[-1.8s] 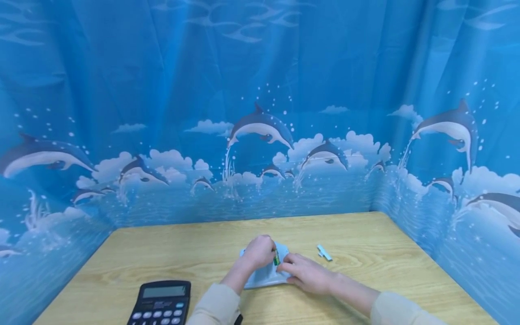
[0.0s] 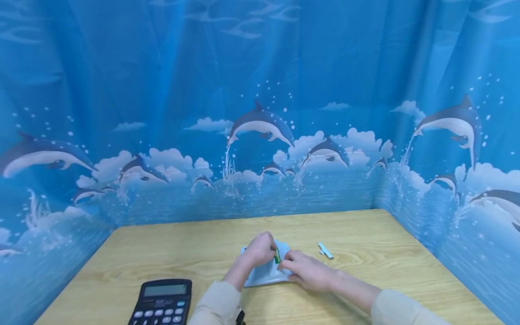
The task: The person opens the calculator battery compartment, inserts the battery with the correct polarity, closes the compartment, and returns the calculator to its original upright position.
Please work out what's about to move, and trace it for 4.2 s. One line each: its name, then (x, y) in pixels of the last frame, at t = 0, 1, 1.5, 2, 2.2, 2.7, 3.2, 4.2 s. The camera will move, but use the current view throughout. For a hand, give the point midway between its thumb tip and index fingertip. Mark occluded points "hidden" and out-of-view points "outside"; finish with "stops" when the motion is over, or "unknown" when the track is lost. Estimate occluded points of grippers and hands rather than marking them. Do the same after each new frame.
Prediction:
left hand: (272, 255) (272, 254) (271, 255) (272, 261) (272, 266) (262, 278) stops

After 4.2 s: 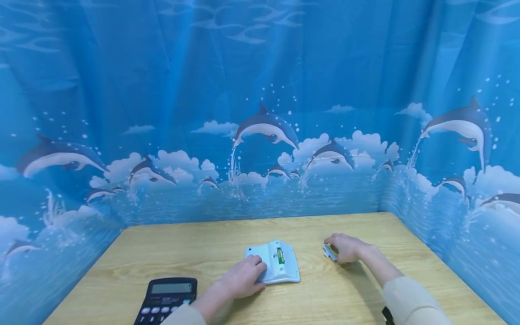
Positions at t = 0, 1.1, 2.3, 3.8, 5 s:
light blue battery cover: (330, 253) (326, 255) (312, 248) (280, 252) (279, 255)
right hand: (333, 253) (325, 260) (310, 251) (279, 254) (277, 256)

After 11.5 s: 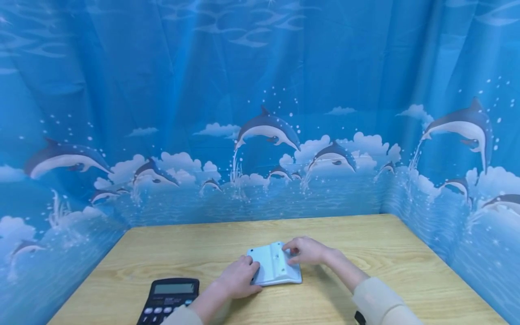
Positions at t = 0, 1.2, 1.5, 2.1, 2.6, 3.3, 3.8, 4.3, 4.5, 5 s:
light blue calculator: (274, 264) (274, 264) (273, 264) (272, 261) (271, 258) (258, 242) (249, 229) (234, 223) (231, 224) (223, 228)
left hand: (260, 280) (261, 281) (261, 280) (258, 273) (255, 268) (239, 251) (224, 238) (212, 230) (208, 231) (199, 239)
right hand: (285, 257) (294, 251) (295, 253) (295, 257) (298, 255) (281, 237) (272, 221) (261, 220) (258, 219) (247, 218)

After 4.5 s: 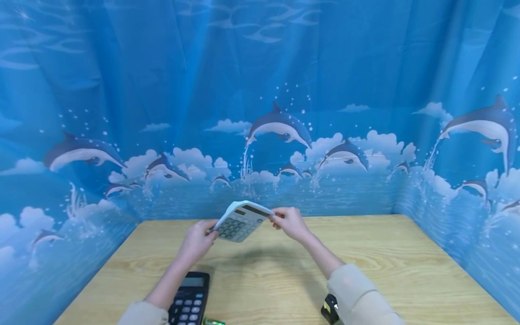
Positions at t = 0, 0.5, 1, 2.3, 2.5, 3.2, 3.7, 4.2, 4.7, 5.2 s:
light blue calculator: (241, 221) (232, 225) (226, 228) (208, 244) stops
left hand: (218, 227) (209, 234) (202, 239) (182, 259) (181, 260) (178, 262) (178, 259) (175, 260) (156, 283) (157, 307)
right hand: (268, 217) (257, 215) (244, 225) (215, 259) (214, 262) (214, 261) (216, 262) (213, 260) (204, 272) (202, 281)

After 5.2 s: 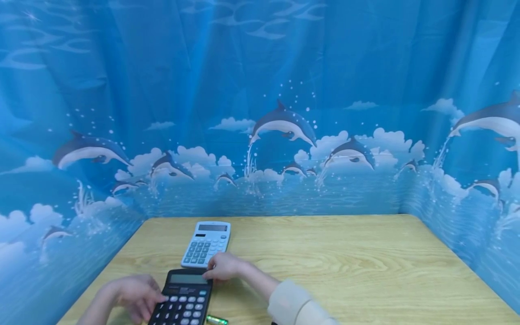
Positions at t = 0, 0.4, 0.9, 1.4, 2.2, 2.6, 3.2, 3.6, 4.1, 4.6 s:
black calculator: (183, 300) (182, 300) (183, 296) (193, 281) (222, 262) (237, 255) (252, 245) (261, 240) (265, 235) (266, 233)
left hand: (161, 304) (159, 303) (163, 298) (176, 277) (201, 270) (215, 270) (232, 255) (239, 250) (244, 246) (245, 244)
right hand: (206, 279) (206, 280) (209, 274) (219, 259) (245, 241) (259, 233) (275, 227) (284, 224) (290, 218) (292, 221)

